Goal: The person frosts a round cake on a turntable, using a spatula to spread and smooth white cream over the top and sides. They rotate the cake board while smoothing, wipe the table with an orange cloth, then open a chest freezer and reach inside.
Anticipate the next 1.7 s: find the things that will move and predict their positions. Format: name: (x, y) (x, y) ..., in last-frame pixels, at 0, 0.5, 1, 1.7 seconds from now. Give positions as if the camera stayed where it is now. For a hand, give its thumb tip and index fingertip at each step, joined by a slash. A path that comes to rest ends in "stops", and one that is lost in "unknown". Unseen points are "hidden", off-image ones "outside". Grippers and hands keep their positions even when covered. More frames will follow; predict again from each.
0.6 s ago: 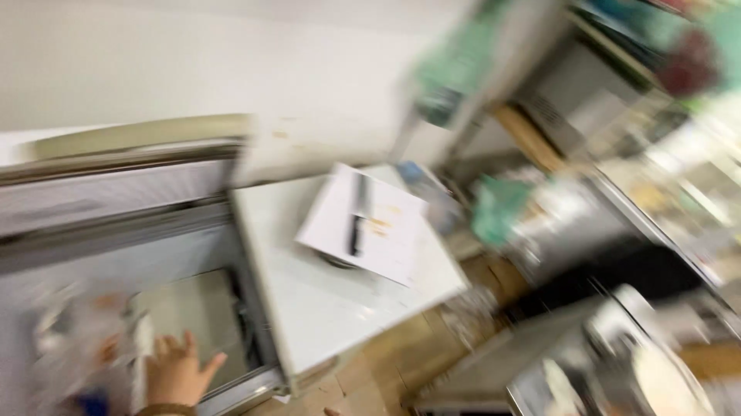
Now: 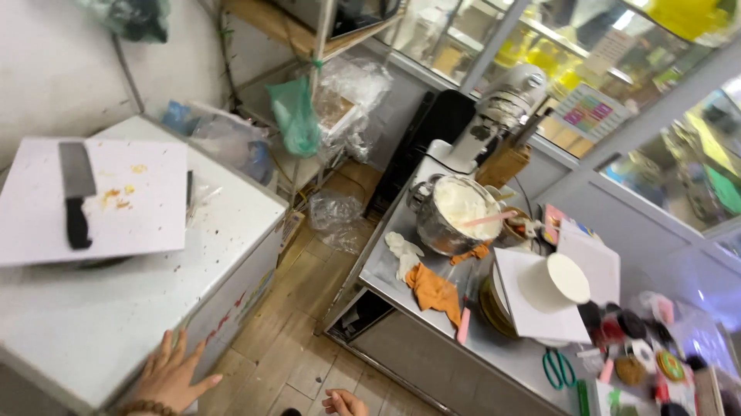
left hand: (220, 374)/(198, 345) outside outside outside
right hand: (334, 389)/(329, 392) (281, 367)/(275, 368) (159, 411)/(158, 408) (191, 411)/(183, 407)

